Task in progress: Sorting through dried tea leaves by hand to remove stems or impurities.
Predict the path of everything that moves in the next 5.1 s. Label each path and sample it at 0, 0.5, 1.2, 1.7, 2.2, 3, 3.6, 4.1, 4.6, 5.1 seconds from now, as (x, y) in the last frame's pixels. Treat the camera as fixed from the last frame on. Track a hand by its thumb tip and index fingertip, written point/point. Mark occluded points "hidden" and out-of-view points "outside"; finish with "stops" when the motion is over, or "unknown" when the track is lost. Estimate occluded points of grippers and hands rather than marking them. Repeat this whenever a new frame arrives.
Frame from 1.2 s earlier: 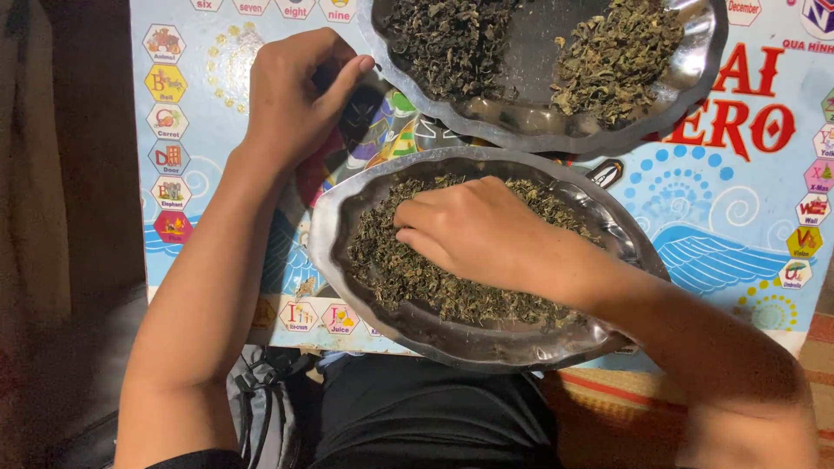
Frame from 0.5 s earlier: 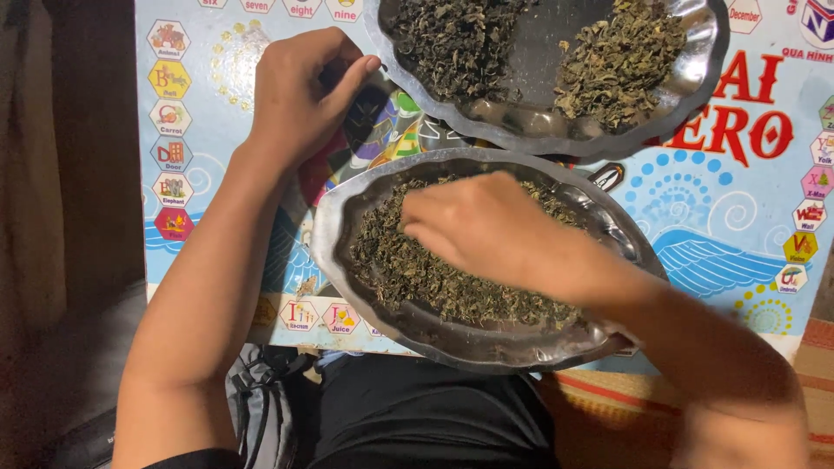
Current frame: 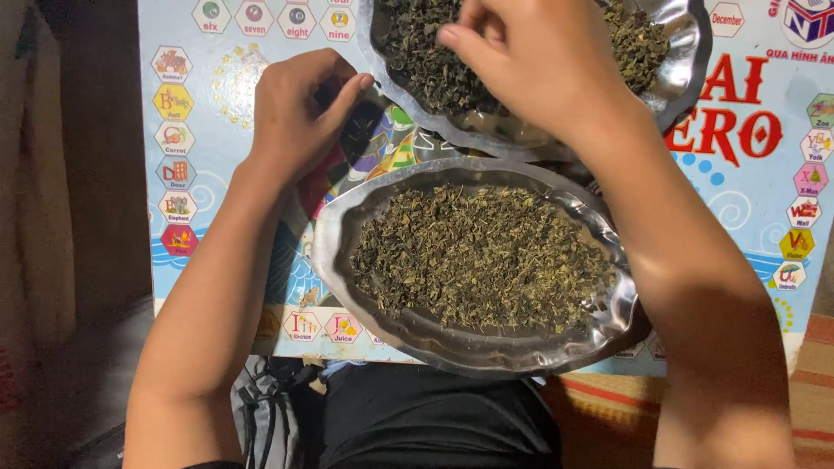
small dark tea leaf piece: hidden hidden hidden hidden hidden hidden (516, 229) (475, 46) hidden hidden
right hand: (445, 41)/(473, 55) (546, 246)/(564, 253) (523, 256)/(533, 261) (496, 278)/(494, 281) (535, 266)/(522, 274) (512, 271)/(522, 279) (522, 226)/(530, 232) (485, 54)/(491, 55) (591, 283)/(592, 247) (493, 304)/(488, 254)

